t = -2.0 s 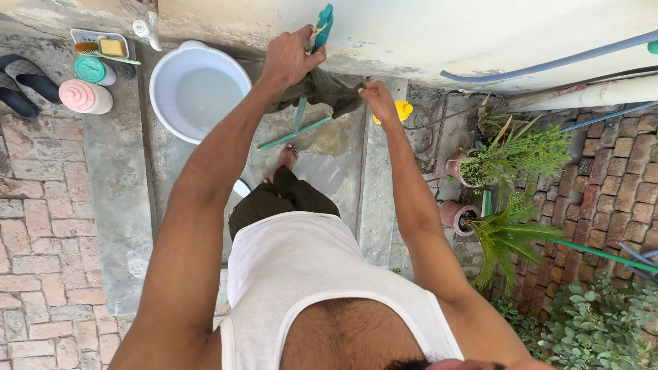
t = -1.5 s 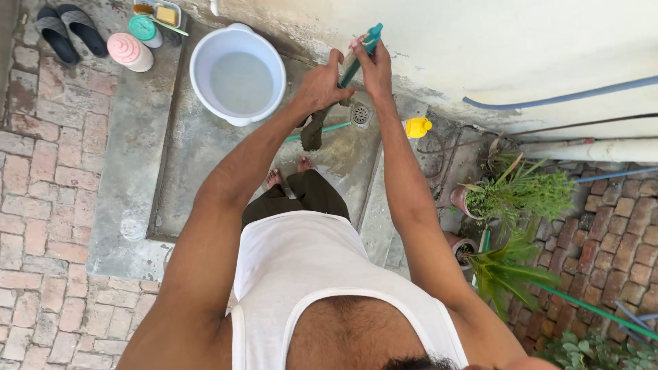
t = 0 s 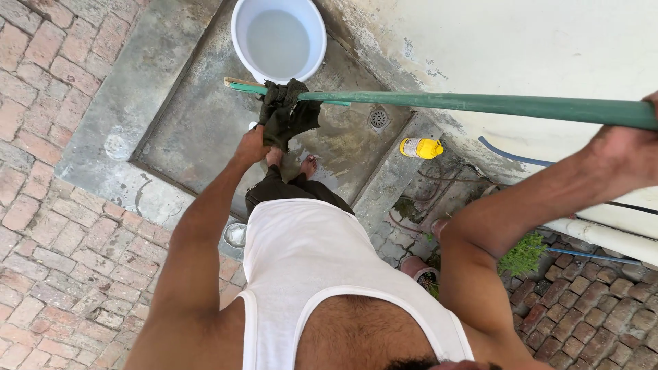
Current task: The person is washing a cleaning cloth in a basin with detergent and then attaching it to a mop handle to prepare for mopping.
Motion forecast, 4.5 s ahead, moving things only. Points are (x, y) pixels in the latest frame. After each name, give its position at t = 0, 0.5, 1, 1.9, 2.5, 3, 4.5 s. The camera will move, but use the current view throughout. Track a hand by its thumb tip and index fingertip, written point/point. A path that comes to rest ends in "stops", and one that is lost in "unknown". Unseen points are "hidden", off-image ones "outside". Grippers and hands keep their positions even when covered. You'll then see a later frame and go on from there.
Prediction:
dark olive cleaning cloth: (286, 111) (278, 82) (328, 97) (364, 99) (348, 91) (321, 89) (328, 95)
green long-handled squeegee mop: (411, 100) (411, 125) (400, 66) (466, 93) (454, 63) (449, 68) (368, 26)
left hand: (269, 148)/(262, 128) (338, 105)/(336, 96) (406, 90)/(387, 88) (346, 117)/(337, 80) (323, 98)/(303, 92) (273, 72)/(256, 72) (397, 37)/(383, 53)

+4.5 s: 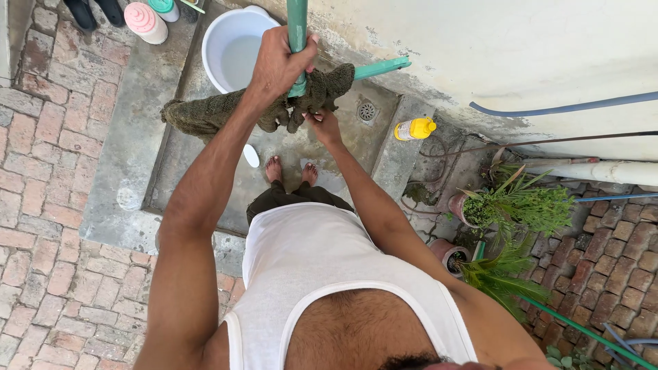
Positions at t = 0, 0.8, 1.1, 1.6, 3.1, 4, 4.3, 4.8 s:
dark olive cleaning cloth: (283, 108) (311, 76) (305, 71) (306, 83) (258, 106) (275, 95) (253, 111) (238, 132)
green long-handled squeegee mop: (297, 36) (255, 42) (255, 43) (259, 46) (218, 41) (199, 36) (223, 49) (320, 70)
left hand: (315, 37)/(310, 55) (278, 51)/(270, 70) (277, 51)/(272, 71) (277, 53)/(273, 71) (241, 30)/(235, 58) (219, 18)/(211, 33) (244, 40)/(237, 67) (310, 94)/(302, 86)
right hand: (304, 115)/(312, 109) (405, 7)/(410, 14) outside (373, 21)/(385, 14) (353, 71)/(356, 67) (366, 45)/(373, 53) (345, 56)/(350, 53) (334, 18)/(339, 39)

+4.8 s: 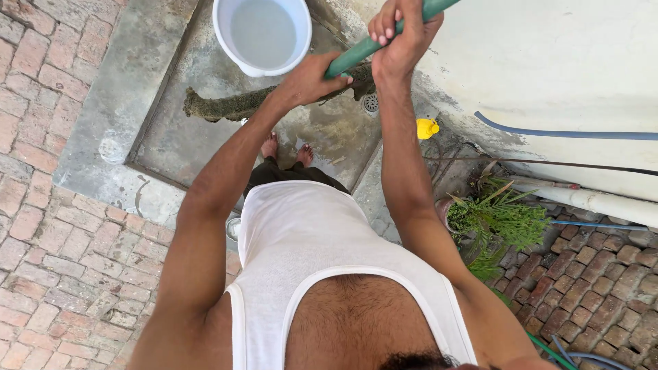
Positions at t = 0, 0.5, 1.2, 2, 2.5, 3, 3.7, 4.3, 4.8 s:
dark olive cleaning cloth: (262, 101) (302, 87) (321, 88) (316, 92) (300, 100) (312, 104) (325, 108) (323, 109) (316, 123)
green long-handled squeegee mop: (362, 51) (444, 73) (464, 77) (466, 84) (447, 94) (437, 93) (467, 109) (445, 101) (417, 104)
left hand: (342, 74)/(334, 63) (290, 93)/(278, 95) (277, 96)/(271, 113) (279, 71)/(267, 75) (221, 63)/(214, 67) (255, 89)/(244, 85) (302, 93)/(307, 83) (324, 92)/(317, 79) (249, 155)/(242, 159)
right hand: outside/(394, 22) (427, 53)/(418, 75) (456, 58)/(443, 81) (462, 58)/(451, 83) (503, 64)/(478, 90) (495, 69)/(471, 92) (542, 92)/(503, 106) (493, 81)/(464, 99) (413, 82)/(411, 102)

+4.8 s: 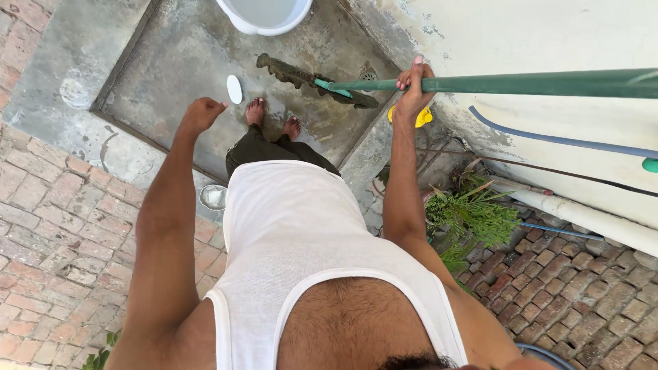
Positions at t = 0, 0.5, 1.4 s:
dark olive cleaning cloth: (311, 82) (314, 81) (302, 102)
green long-handled squeegee mop: (422, 84) (381, 98) (371, 35)
left hand: (228, 105)/(220, 109) (220, 146)/(218, 151) (191, 155)/(190, 158)
right hand: (423, 58)/(416, 81) (362, 86)/(364, 94) (352, 18)/(358, 44)

